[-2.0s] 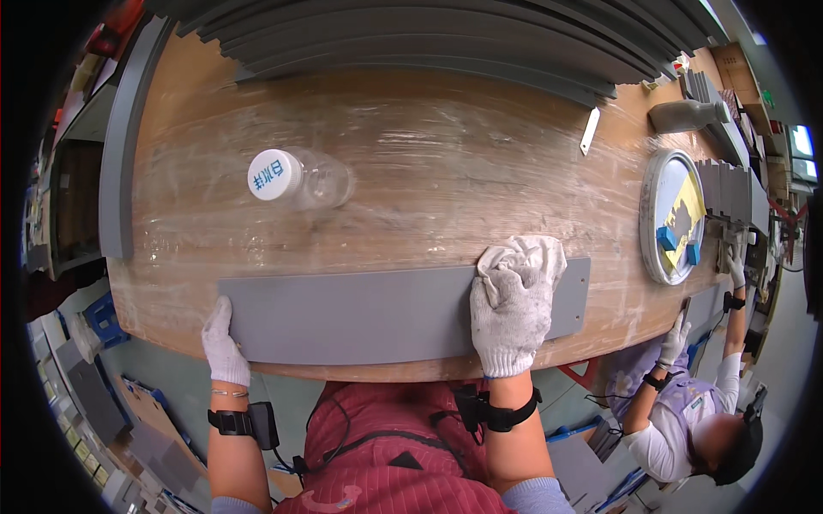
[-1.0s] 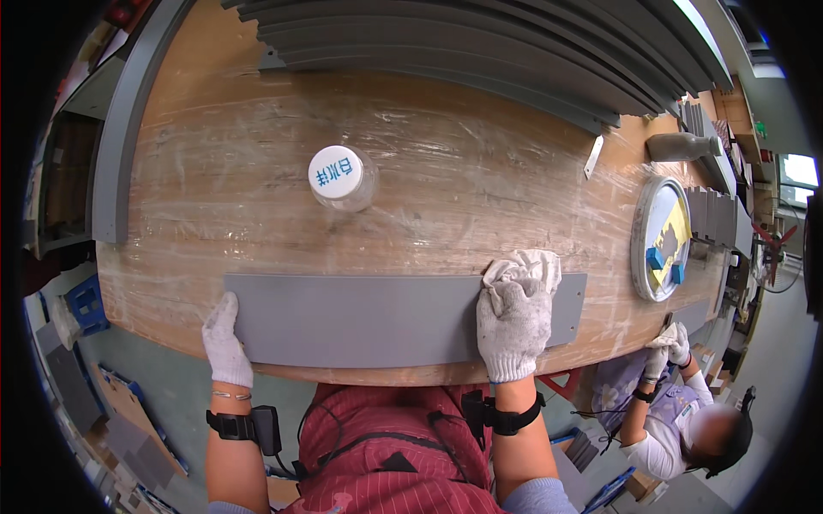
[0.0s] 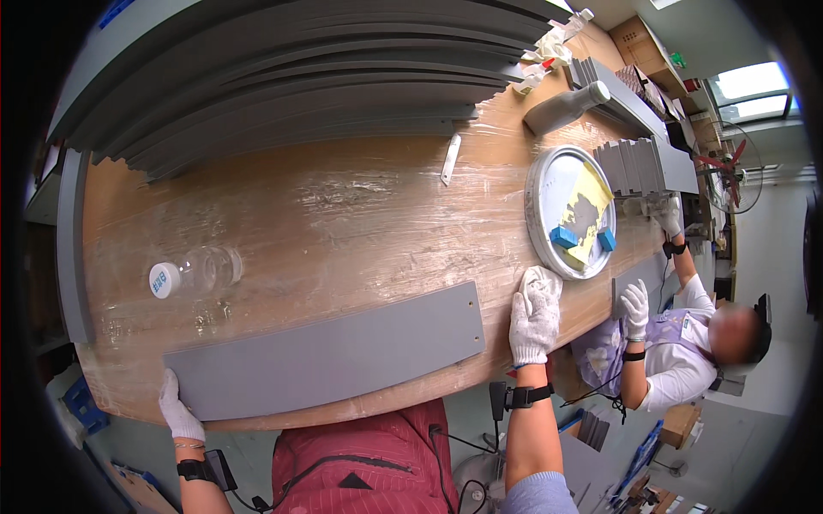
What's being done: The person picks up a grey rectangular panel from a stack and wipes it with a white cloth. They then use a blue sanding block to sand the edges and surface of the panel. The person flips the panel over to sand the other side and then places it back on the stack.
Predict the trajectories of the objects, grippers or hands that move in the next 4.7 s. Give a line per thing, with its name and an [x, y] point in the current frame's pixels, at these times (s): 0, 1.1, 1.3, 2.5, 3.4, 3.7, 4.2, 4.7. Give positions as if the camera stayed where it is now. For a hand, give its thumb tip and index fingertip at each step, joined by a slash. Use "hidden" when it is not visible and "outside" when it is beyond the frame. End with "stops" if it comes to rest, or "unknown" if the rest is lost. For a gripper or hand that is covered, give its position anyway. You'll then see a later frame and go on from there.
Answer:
grey rectangular panel: [332, 360] [332, 360] [332, 360] [332, 360] [303, 344] [294, 361] [290, 357] [313, 329]
blue sanding block: [563, 236] [592, 226] [584, 220] [606, 239] [310, 443] [102, 393] [81, 369] [147, 511]
left hand: [167, 370]/[177, 362] [149, 368]/[158, 366] [151, 371]/[160, 369] [156, 366]/[160, 361] [97, 385]/[149, 360] [95, 405]/[151, 380] [93, 398]/[148, 381] [87, 386]/[154, 369]
right hand: [517, 297]/[526, 284] [589, 227]/[599, 225] [579, 223]/[591, 219] [607, 243]/[592, 234] [308, 453]/[335, 379] [121, 413]/[86, 366] [97, 388]/[65, 347] [170, 510]/[133, 487]

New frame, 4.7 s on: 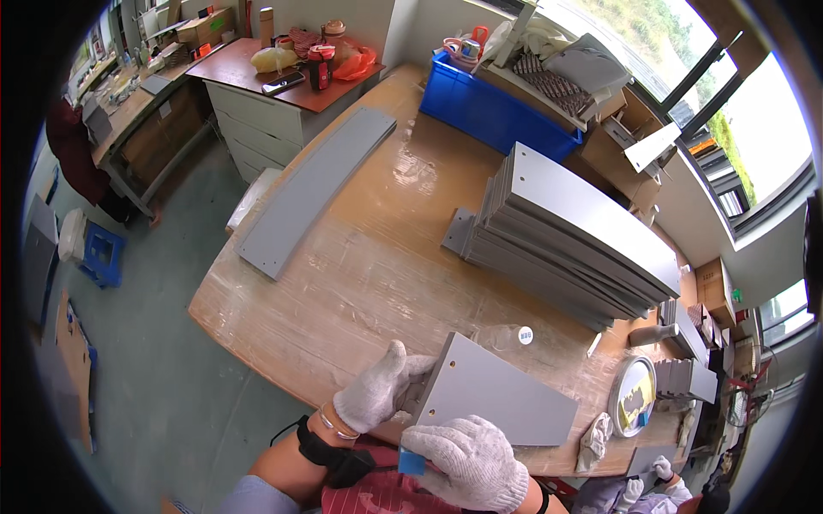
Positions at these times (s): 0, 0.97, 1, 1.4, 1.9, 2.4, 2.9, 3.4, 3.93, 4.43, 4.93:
grey rectangular panel: [508, 398] [476, 426] [476, 427] [467, 430] [487, 429] [475, 429] [479, 430] [485, 428] [490, 422] [501, 416] [493, 418]
blue sanding block: [413, 460] [517, 392] [519, 393] [482, 391] [532, 388] [518, 414] [543, 417] [510, 410] [535, 412] [581, 415] [584, 418]
left hand: [394, 337]/[452, 367] [443, 437]/[456, 403] [444, 439]/[458, 405] [444, 446]/[461, 410] [452, 442]/[457, 417] [432, 431]/[434, 406] [405, 426]/[406, 400] [380, 411]/[375, 377] [349, 389]/[335, 338] [329, 364]/[319, 318] [310, 349]/[302, 309]
right hand: [414, 466]/[410, 435] [491, 407]/[522, 370] [498, 411]/[528, 370] [485, 407]/[490, 366] [509, 402]/[538, 367] [501, 417]/[529, 402] [531, 419]/[554, 409] [497, 416]/[525, 399] [528, 414]/[552, 403] [575, 414]/[588, 413] [586, 419]/[583, 417]

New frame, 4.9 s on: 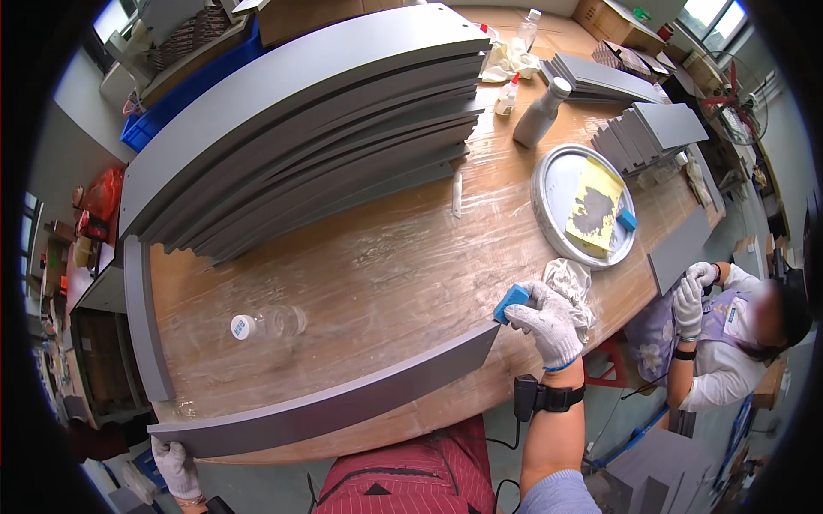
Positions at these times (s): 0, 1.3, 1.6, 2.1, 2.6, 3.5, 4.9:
grey rectangular panel: [347, 405] [352, 368] [359, 348] [350, 365] [289, 393] [327, 372] [370, 379]
blue sanding block: [512, 303] [450, 302] [519, 279] hidden hidden hidden [525, 329]
left hand: [174, 446]/[167, 418] [254, 410]/[259, 409] [256, 412]/[258, 413] [260, 397]/[256, 400] [264, 399]/[271, 395] [248, 397]/[253, 395] [247, 419]/[233, 402]
right hand: [511, 307]/[512, 299] [442, 312]/[448, 289] [503, 287]/[510, 278] [511, 284]/[515, 268] [285, 396]/[277, 367] [529, 343]/[540, 311] [516, 335]/[532, 319]

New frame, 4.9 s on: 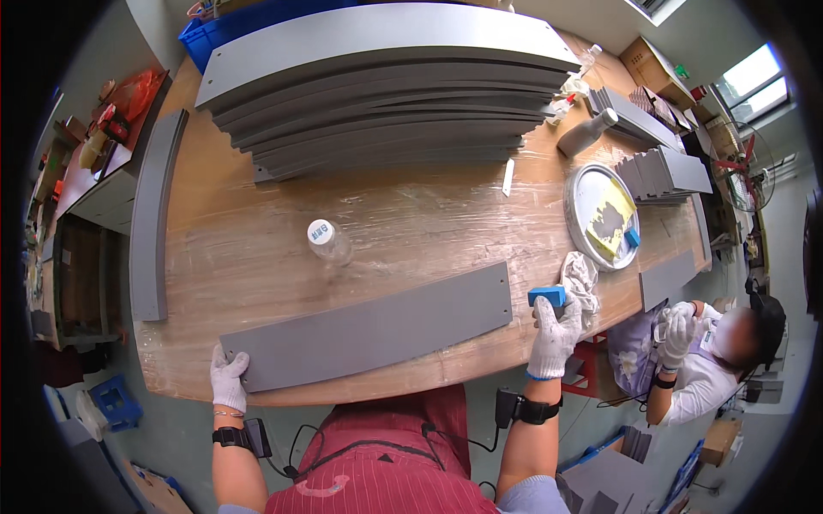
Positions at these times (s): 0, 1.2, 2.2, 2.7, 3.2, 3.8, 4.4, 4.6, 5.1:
grey rectangular panel: [379, 332] [370, 338] [363, 329] [368, 327] [383, 327] [368, 341] [354, 363] [352, 374] [347, 399]
blue sanding block: [547, 297] [518, 299] [531, 326] [513, 330] [492, 333] [417, 382] [288, 466] [318, 478] [314, 501]
left hand: [244, 355]/[228, 336] [225, 351]/[222, 338] [223, 342]/[224, 337] [225, 340]/[228, 337] [234, 344]/[239, 340] [243, 363]/[248, 338] [259, 371]/[270, 335] [269, 374]/[283, 350] [275, 385]/[294, 364]
right hand: [539, 301]/[553, 290] [510, 302]/[521, 293] [524, 324]/[540, 320] [501, 330]/[523, 320] [481, 333]/[502, 323] [404, 388]/[424, 371] [292, 460]/[270, 461] [323, 465]/[295, 481] [316, 493]/outside

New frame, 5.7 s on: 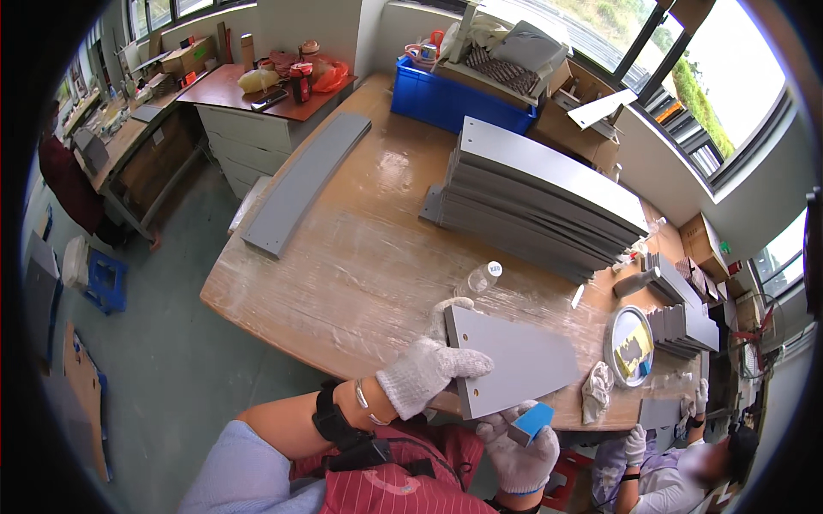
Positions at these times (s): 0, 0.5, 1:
grey rectangular panel: [527, 360] [562, 358] [502, 298]
blue sanding block: [531, 423] [613, 398] [555, 350]
left hand: [485, 364]/[473, 311] [518, 372]/[535, 344] [492, 330]/[477, 288]
right hand: [541, 428]/[519, 407] [626, 401]/[609, 379] [535, 363]/[566, 320]

